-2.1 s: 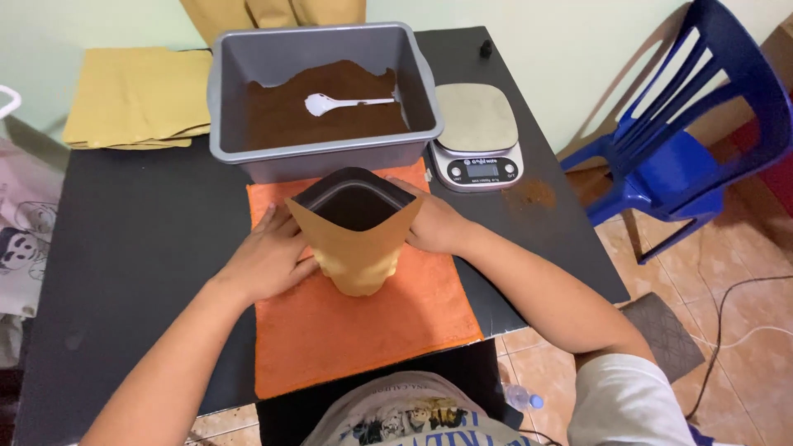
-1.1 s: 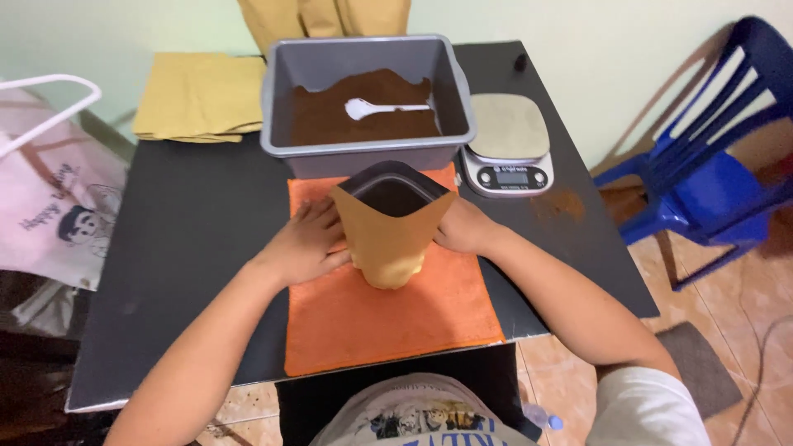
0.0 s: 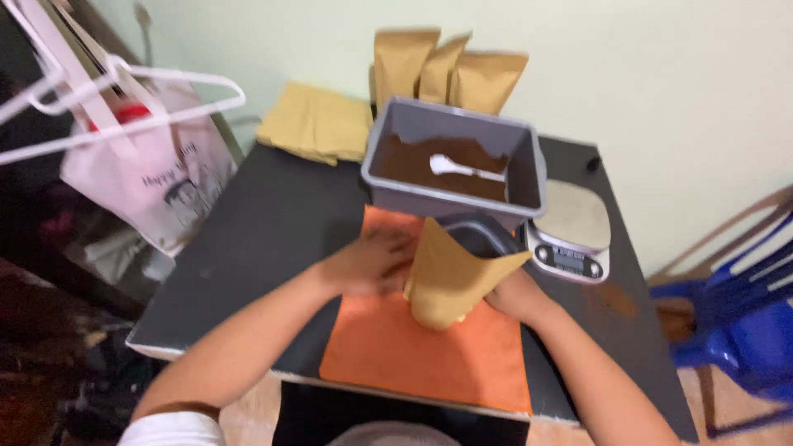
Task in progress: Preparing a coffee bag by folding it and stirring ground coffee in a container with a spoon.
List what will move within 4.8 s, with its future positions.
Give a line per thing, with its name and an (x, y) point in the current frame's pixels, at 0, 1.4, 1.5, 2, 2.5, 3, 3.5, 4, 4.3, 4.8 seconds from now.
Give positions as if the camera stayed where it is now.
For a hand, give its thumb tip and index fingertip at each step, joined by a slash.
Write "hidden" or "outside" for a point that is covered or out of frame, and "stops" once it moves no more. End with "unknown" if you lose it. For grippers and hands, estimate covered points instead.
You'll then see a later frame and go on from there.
open kraft paper coffee pouch: (458, 271) (464, 273) (464, 272) (465, 243) (462, 244) stops
left hand: (408, 282)/(416, 258) (419, 303)/(400, 293) (418, 299)/(397, 294) (419, 276)/(396, 282) (412, 277)/(393, 280) (425, 306)/(428, 266) (420, 300)/(424, 257) (413, 305)/(414, 258) (416, 299)/(426, 240) (417, 297)/(423, 246)
right hand: (471, 288)/(464, 273) (471, 322)/(467, 284) (468, 319)/(470, 302) (473, 284)/(472, 282) (468, 289)/(471, 284) (446, 310)/(448, 265) (446, 308)/(445, 260) (452, 308)/(448, 265) (446, 305)/(449, 259) (447, 301)/(446, 260)

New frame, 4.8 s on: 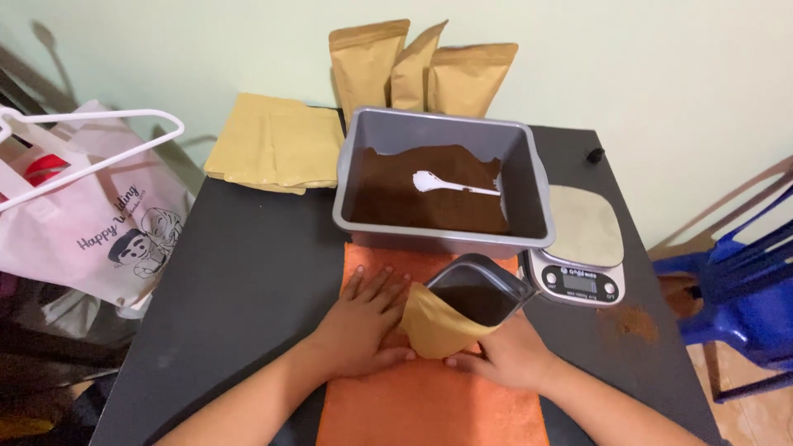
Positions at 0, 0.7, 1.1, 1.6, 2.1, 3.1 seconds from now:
open kraft paper coffee pouch: (461, 310) (461, 310) (461, 310) (461, 310) (528, 238) (564, 185)
left hand: (413, 355)/(414, 290) (420, 357)/(414, 299) (422, 364)/(418, 301) (422, 368)/(419, 302) (478, 382)/(466, 309) (526, 389)/(513, 312)
right hand: (449, 358)/(442, 307) (449, 357)/(444, 300) (449, 360)/(443, 304) (448, 363)/(440, 304) (477, 348)/(489, 285) (525, 362)/(543, 281)

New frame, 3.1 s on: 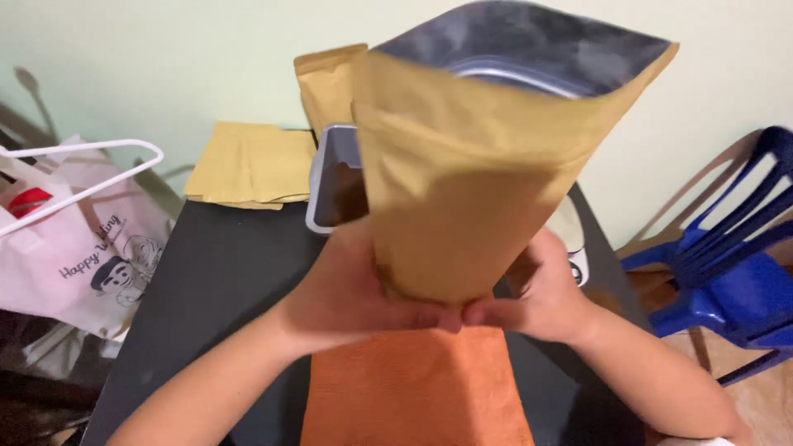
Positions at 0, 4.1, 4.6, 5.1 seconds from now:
open kraft paper coffee pouch: (483, 161) (414, 373) stops

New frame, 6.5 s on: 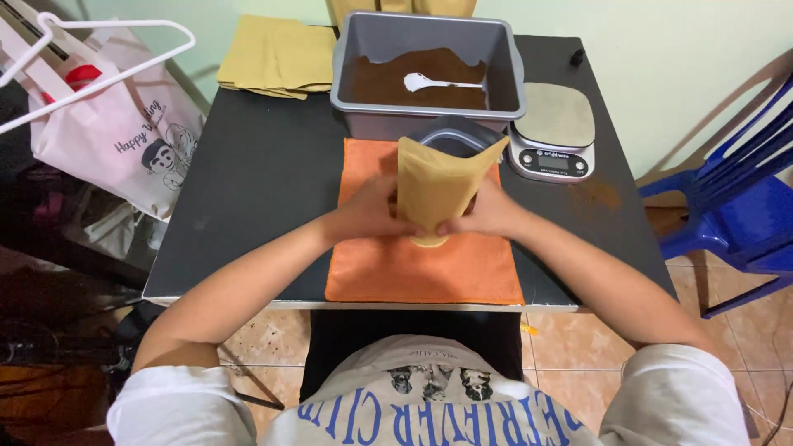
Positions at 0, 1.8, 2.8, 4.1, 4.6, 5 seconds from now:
open kraft paper coffee pouch: (442, 183) (440, 145) stops
left hand: (425, 241)/(423, 200) (406, 234)/(421, 178) (409, 223)/(404, 172) (409, 216)/(398, 188) (405, 218)/(405, 185) (405, 219)/(409, 183)

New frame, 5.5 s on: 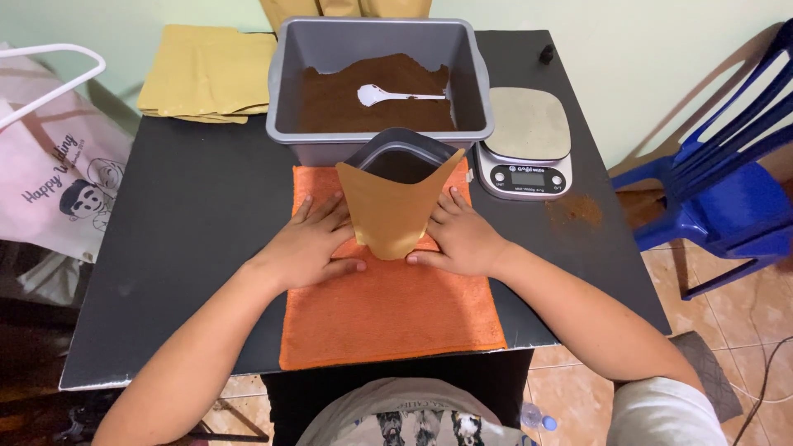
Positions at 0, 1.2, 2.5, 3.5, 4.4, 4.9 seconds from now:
open kraft paper coffee pouch: (395, 197) (437, 114) (409, 189) (415, 132) (412, 176) (442, 124)
left hand: (368, 267)/(372, 221) (403, 233)/(377, 191) (386, 254)/(382, 217) (410, 228)/(383, 134) (403, 248)/(381, 199) (400, 243)/(390, 202)
right hand: (409, 261)/(404, 214) (426, 218)/(434, 165) (407, 251)/(411, 206) (436, 213)/(439, 146) (428, 234)/(438, 151) (426, 230)/(431, 173)

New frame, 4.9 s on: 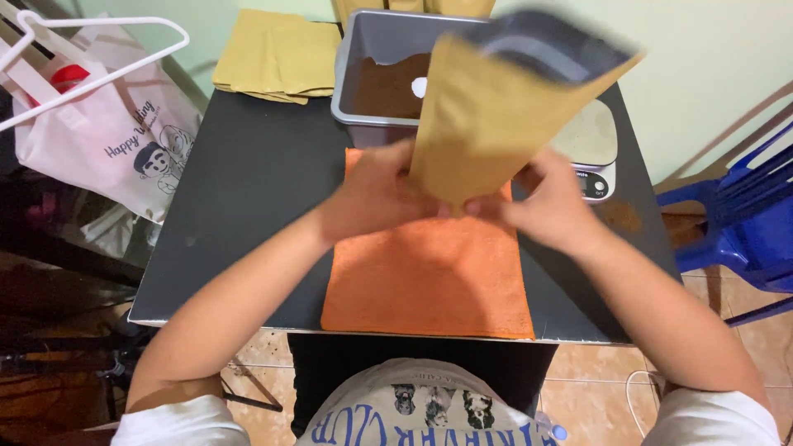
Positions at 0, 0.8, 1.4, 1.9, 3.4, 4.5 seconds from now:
open kraft paper coffee pouch: (502, 111) (454, 182) (450, 179) (450, 179) (459, 256) (427, 202)
left hand: (451, 216)/(446, 178) (426, 249)/(426, 192) (423, 247)/(420, 194) (423, 247)/(421, 195) (426, 235)/(434, 197) (430, 177)/(426, 160)
right hand: (472, 211)/(484, 158) (446, 244)/(444, 202) (445, 247)/(438, 200) (444, 245)/(439, 198) (443, 233)/(440, 206) (473, 167)/(477, 174)

